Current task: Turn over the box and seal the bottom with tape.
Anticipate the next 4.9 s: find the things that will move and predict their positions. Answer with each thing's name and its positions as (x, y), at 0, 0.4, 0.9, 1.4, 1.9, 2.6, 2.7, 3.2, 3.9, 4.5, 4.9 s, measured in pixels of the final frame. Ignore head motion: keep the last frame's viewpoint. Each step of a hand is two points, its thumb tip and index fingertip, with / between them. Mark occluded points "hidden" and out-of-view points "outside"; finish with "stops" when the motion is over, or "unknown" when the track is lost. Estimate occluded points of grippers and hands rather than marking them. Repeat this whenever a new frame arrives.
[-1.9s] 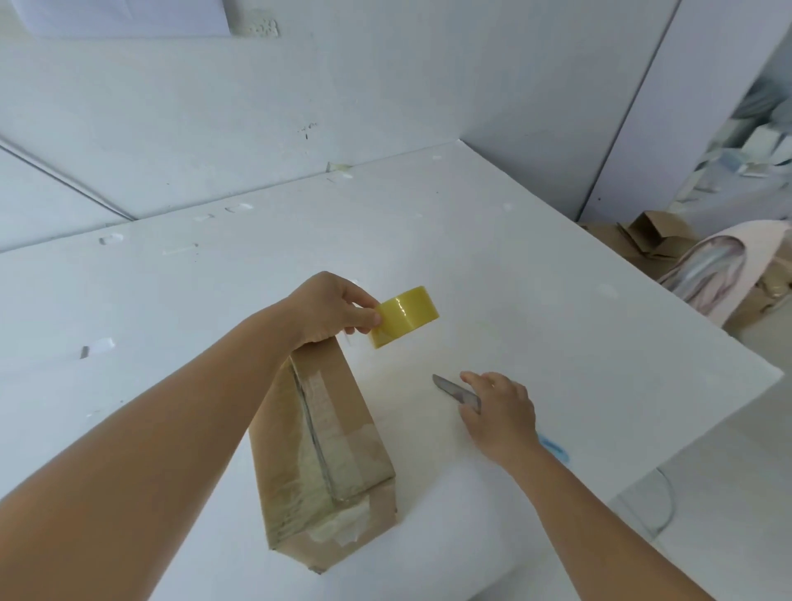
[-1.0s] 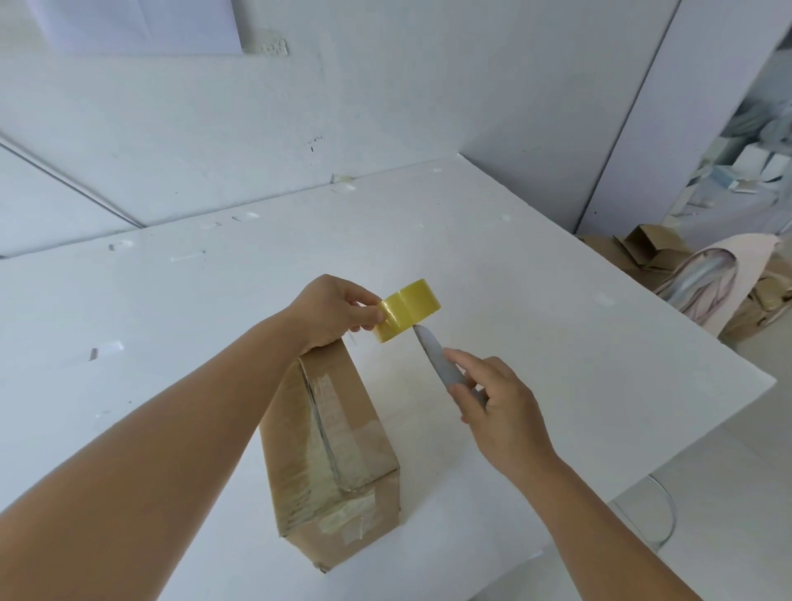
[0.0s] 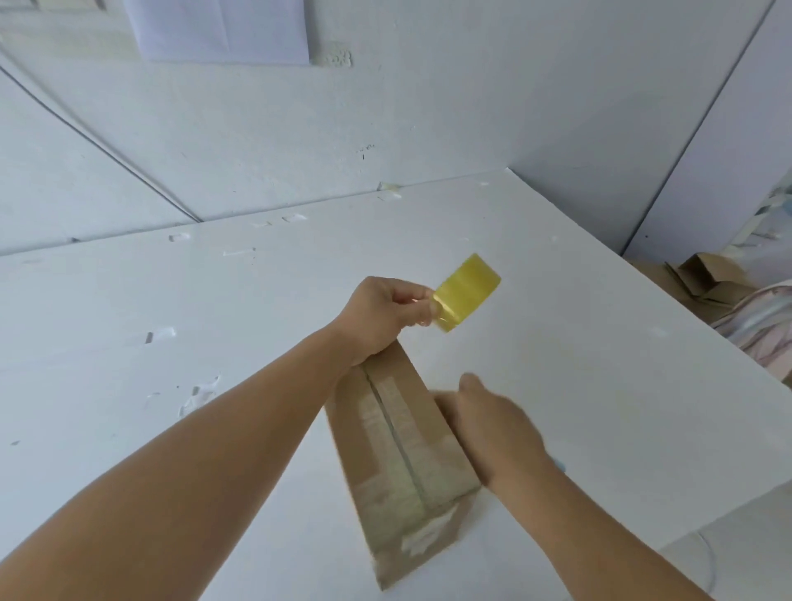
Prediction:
tall narrow brown cardboard box: (403, 461) (403, 461) (403, 461) (385, 466) (377, 476) (352, 484) stops
yellow tape roll: (465, 292) (452, 298) (452, 301) (424, 267) (414, 254) (374, 337) (385, 354) (413, 403) (475, 424) (458, 446) (445, 463)
knife with light blue handle: (520, 444) (472, 399) (474, 403) stops
left hand: (434, 315)/(439, 312) (426, 315)/(430, 312) (428, 318)/(430, 315) (405, 293)/(410, 291) (396, 283)/(404, 280) (330, 362)/(348, 355) (341, 384)/(359, 364) (350, 423)/(351, 436) (274, 457)/(287, 477) (272, 466)/(280, 478) (290, 469)/(292, 476)
right hand: (441, 404)/(410, 411) (452, 392)/(454, 359) (395, 342)/(394, 358) (393, 368)/(395, 393) (376, 368)/(371, 335) (420, 295)/(385, 282) (426, 321)/(385, 294) (450, 342)/(432, 345) (432, 406)/(449, 392) (429, 402)/(435, 410) (415, 424)/(424, 430)

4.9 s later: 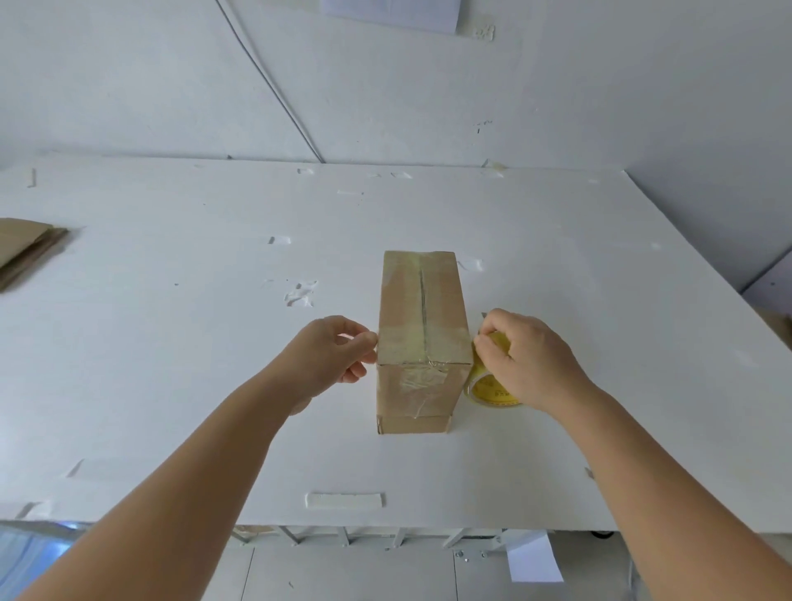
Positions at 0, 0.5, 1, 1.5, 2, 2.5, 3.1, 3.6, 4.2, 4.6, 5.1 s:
tall narrow brown cardboard box: (422, 343) (422, 343) (422, 343) (420, 335) (409, 337) (392, 348) stops
yellow tape roll: (493, 372) (485, 372) (483, 373) (502, 362) (519, 362) (504, 336) (516, 319) (517, 317) (518, 315) (522, 316) (523, 301)
knife with light blue handle: (527, 368) (527, 368) (527, 368) (527, 368) (527, 368) (527, 368) (522, 361) (554, 370) (549, 384) (533, 371) (492, 378)
left hand: (373, 335)/(372, 342) (376, 342)/(369, 309) (466, 363)/(436, 277) (483, 353)/(483, 302) (485, 332)/(463, 323) (491, 328)/(496, 333) (492, 317)/(498, 321) (492, 315)/(496, 320) (493, 316)/(493, 323) (492, 318)/(492, 326) (497, 305)/(496, 309)
right hand: (477, 334)/(482, 342) (474, 330)/(478, 341) (478, 327)/(479, 339) (510, 328)/(496, 333) (518, 323)/(507, 343) (507, 297)/(509, 321) (523, 362)/(524, 342) (554, 374)/(552, 336) (559, 387)/(530, 331) (549, 373)/(515, 316) (490, 396)/(488, 354)

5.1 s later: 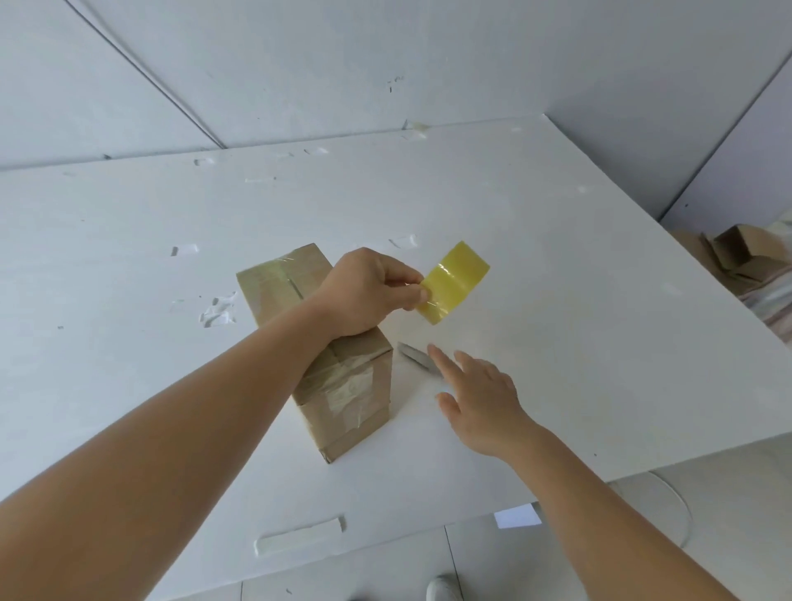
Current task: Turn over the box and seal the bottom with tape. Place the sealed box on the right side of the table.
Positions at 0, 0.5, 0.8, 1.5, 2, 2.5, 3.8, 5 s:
tall narrow brown cardboard box: (322, 359) (322, 359) (322, 359) (322, 358) (314, 368) (310, 372) (295, 373) (274, 344)
yellow tape roll: (452, 283) (449, 279) (439, 244) (433, 233) (380, 217) (396, 244) (503, 330) (507, 326)
knife with light blue handle: (436, 369) (452, 380) stops
left hand: (425, 292)/(425, 296) (423, 291)/(425, 286) (416, 262)/(421, 261) (408, 252)/(414, 253) (354, 241)/(360, 239) (373, 270)/(378, 271) (328, 404)/(333, 322) (269, 295)/(258, 273)
right hand: (438, 385)/(430, 340) (383, 317)/(378, 336) (381, 322)/(379, 336) (378, 340)/(360, 322) (371, 335)/(364, 329) (399, 292)/(395, 283) (499, 345)/(489, 339) (278, 261)/(300, 273)

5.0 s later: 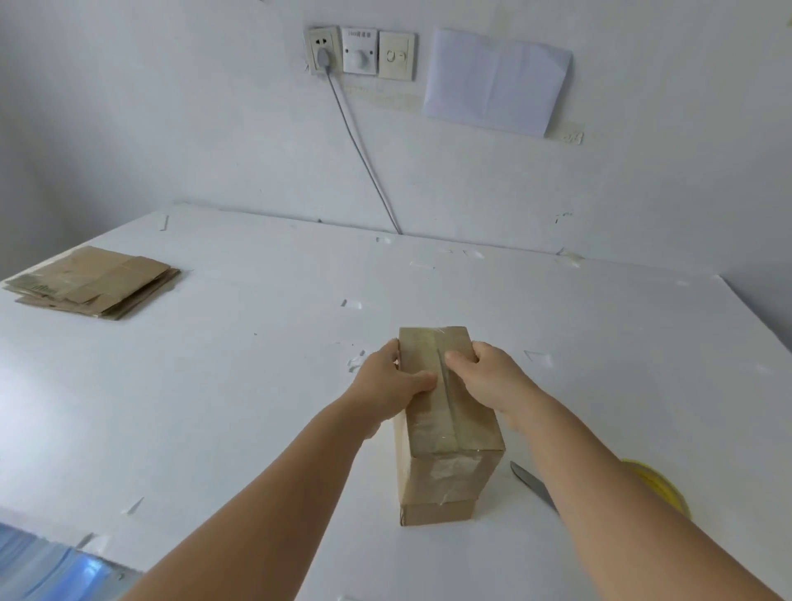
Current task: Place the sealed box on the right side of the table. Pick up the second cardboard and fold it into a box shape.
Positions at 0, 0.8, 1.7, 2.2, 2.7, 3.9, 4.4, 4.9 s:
tall narrow brown cardboard box: (445, 424) (500, 305) (667, 287) (671, 301) (670, 300) (657, 300) stops
left hand: (434, 375)/(428, 353) (488, 342)/(471, 297) (628, 315)/(641, 298) (634, 326)/(643, 313) (642, 331)/(640, 330) (317, 415)/(307, 379) (61, 437)/(54, 398) outside
right hand: (448, 349)/(458, 363) (536, 321)/(529, 317) (687, 325)/(698, 303) (683, 344)/(693, 321) (690, 341)/(687, 327) (342, 422)/(366, 366) (101, 437)/(141, 374) (53, 343)/(85, 306)

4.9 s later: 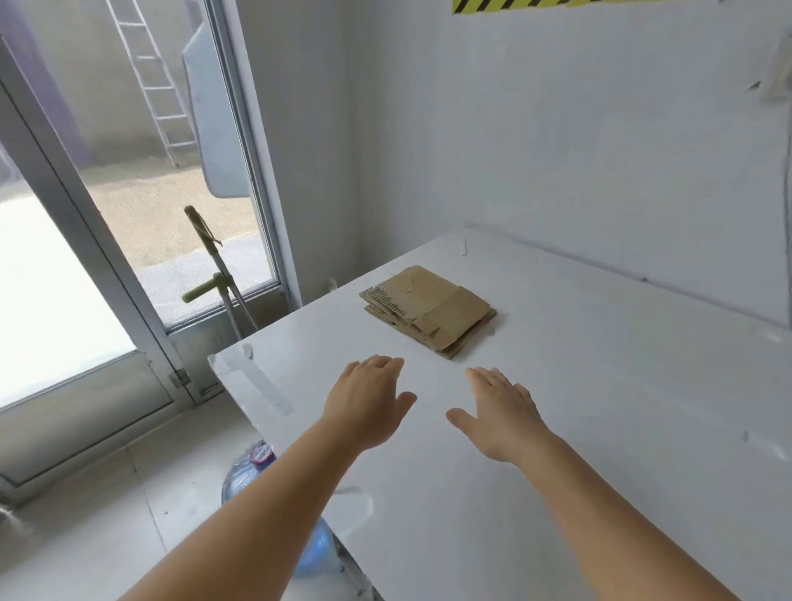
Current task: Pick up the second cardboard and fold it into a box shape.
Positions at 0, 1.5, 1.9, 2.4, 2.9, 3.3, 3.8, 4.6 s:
small brown cardboard box with printed flaps: (428, 302) (447, 302) (543, 395) outside hidden hidden hidden hidden
left hand: (414, 384)/(403, 350) (415, 311)/(419, 286) (495, 401)/(501, 363) outside outside unknown
right hand: (450, 401)/(471, 360) (456, 334)/(497, 327) (565, 452)/(630, 450) outside unknown

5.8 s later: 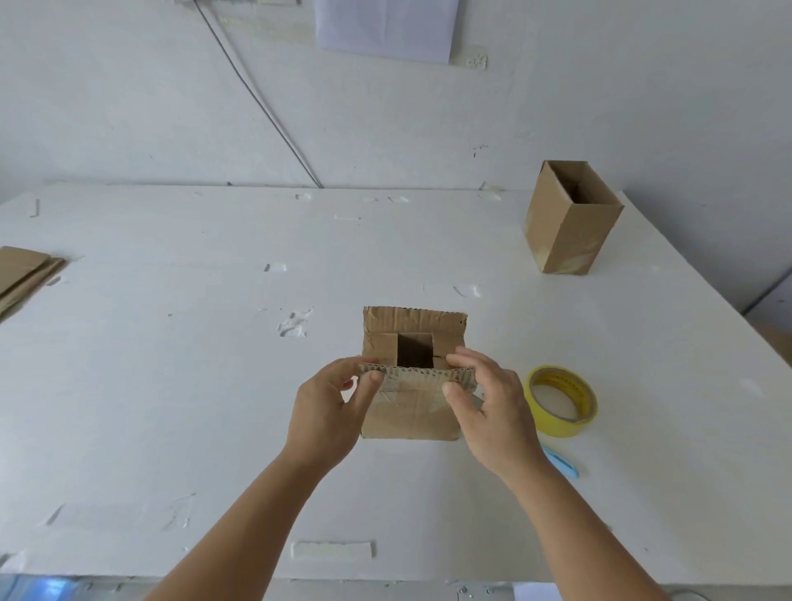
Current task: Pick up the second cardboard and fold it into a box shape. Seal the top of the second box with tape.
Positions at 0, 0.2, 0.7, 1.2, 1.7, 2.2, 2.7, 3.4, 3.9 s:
yellow tape roll: (559, 400) (559, 400) (559, 400) (559, 400) (558, 400) (562, 374) (458, 307) (450, 311) (440, 321)
small brown cardboard box with printed flaps: (413, 375) (414, 376) (412, 382) (417, 383) (423, 386) (425, 386) (422, 387) (401, 396) (401, 396)
left hand: (377, 369)/(387, 367) (375, 362)/(376, 352) (378, 363)/(387, 320) (432, 382)/(428, 333) (430, 380)/(426, 333) (429, 378)/(424, 333) (425, 374)/(411, 316) (411, 326)/(412, 340) (395, 324)/(389, 338)
right hand: (449, 380)/(447, 353) (461, 365)/(464, 335) (459, 366)/(452, 324) (446, 376)/(441, 349) (544, 422)/(535, 407) (557, 386)/(541, 365) (457, 331)/(452, 304) (435, 347)/(436, 324) (422, 359)/(420, 343)

